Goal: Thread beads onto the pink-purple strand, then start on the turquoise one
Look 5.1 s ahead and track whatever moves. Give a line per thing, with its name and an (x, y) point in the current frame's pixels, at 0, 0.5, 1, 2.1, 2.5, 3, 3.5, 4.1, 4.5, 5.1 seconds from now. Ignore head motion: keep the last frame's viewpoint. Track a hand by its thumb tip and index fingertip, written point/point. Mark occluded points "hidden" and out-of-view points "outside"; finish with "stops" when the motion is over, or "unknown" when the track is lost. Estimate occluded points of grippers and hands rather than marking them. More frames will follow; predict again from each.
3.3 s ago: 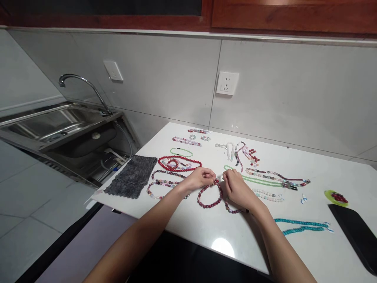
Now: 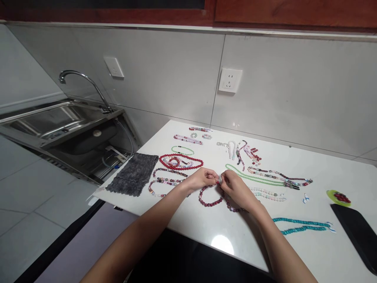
left hand: (220, 184)/(217, 184) (220, 183)/(218, 184) (216, 174)/(215, 173) (219, 176)/(217, 171) (220, 177)/(218, 173) (220, 175)/(219, 172) (218, 177)/(217, 173) (215, 181)/(215, 177) (215, 180)/(213, 176) (218, 179)/(207, 175)
right hand: (225, 180)/(227, 186) (225, 179)/(227, 184) (221, 179)/(220, 180) (218, 179)/(219, 179) (218, 179)/(218, 179) (219, 177)/(219, 177) (219, 178)/(218, 178) (220, 179)/(220, 179) (221, 176)/(219, 174) (222, 176)/(224, 179)

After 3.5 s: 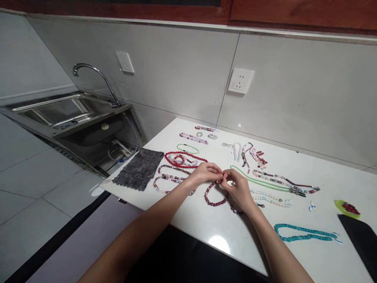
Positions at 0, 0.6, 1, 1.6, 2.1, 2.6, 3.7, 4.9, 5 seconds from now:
pink-purple bead strand: (216, 196) (216, 196) (216, 195) (216, 195) (216, 195) (217, 196) (217, 193) (191, 156) (187, 147)
left hand: (224, 178)/(222, 174) (220, 182)/(220, 178) (221, 181)/(219, 176) (224, 180)/(213, 175) (223, 184)/(216, 179) (219, 185)/(216, 180) (224, 171)/(221, 169) (180, 151)/(182, 150) (179, 140)/(181, 140)
right hand: (224, 179)/(224, 179) (226, 180)/(225, 180) (227, 178)/(225, 175) (227, 177)/(229, 180) (227, 179)/(230, 182) (228, 178)/(231, 181) (226, 176)/(225, 174) (207, 150)/(208, 149) (203, 146)/(203, 145)

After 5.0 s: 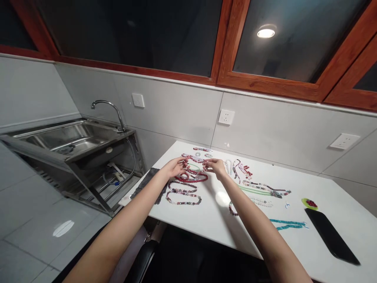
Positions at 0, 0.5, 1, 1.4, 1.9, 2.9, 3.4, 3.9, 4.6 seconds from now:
pink-purple bead strand: (194, 164) (190, 164) (191, 165) (189, 165) (190, 165) (177, 156) (171, 161) (172, 161) (175, 163)
left hand: (187, 159)/(188, 159) (187, 158)/(187, 156) (183, 160)/(183, 158) (184, 161)/(182, 161) (184, 163)/(183, 162) (172, 157)/(169, 159) (168, 166)/(164, 166) unknown
right hand: (205, 163)/(205, 162) (199, 162)/(200, 164) (210, 161)/(210, 161) (216, 168)/(216, 171) (203, 168)/(203, 166) (184, 145)/(185, 146) (175, 152)/(177, 150) (247, 163)/(239, 155) (293, 175)/(291, 185)

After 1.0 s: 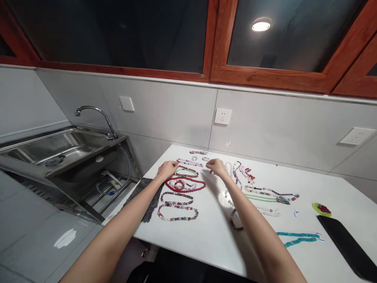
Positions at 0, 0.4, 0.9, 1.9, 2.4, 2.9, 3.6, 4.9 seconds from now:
pink-purple bead strand: (187, 171) (185, 171) (186, 171) (171, 162) (165, 168) (166, 169) stops
left hand: (177, 167)/(178, 165) (179, 168)/(177, 168) (179, 169)/(178, 168) (164, 165)/(161, 167) (160, 175)/(157, 175) unknown
right hand: (207, 166)/(207, 167) (214, 174)/(214, 177) (200, 174)/(199, 173) (177, 150)/(179, 151) (168, 158)/(171, 156) (248, 168)/(239, 159) (302, 180)/(299, 191) (301, 211)/(296, 207)

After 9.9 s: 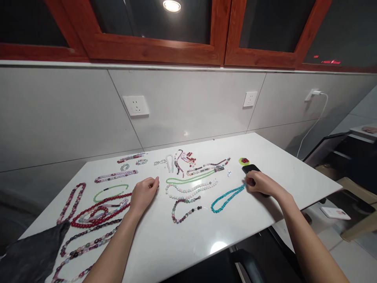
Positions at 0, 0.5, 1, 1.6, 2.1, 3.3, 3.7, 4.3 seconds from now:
turquoise bead strand: (227, 199) (227, 199) (228, 198) (165, 243) (141, 209) (147, 206) stops
left hand: (159, 179)/(155, 192) (160, 179)/(157, 191) (161, 179)/(158, 191) (150, 183)/(168, 187) (145, 189)/(154, 187) (150, 187)/(153, 187) stops
right hand: (252, 187)/(251, 187) (246, 181)/(244, 184) (247, 181)/(246, 182) (170, 203)/(170, 203) (149, 185)/(148, 188) (156, 178)/(158, 181) (179, 165)/(181, 166) (229, 170)/(228, 171)

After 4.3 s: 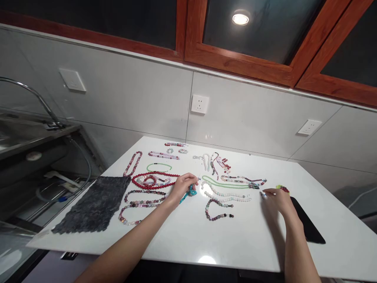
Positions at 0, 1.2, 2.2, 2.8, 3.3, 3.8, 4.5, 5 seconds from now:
turquoise bead strand: (189, 193) (192, 191) (193, 191) (193, 193) (193, 192) (194, 193) (196, 189) (197, 189)
right hand: (269, 194)/(267, 194) (203, 179)/(201, 177) (206, 178)/(204, 180) (213, 173)/(210, 176) (265, 194)/(264, 196) (259, 184)/(261, 193) (203, 175)/(201, 176) (206, 174)/(203, 176)

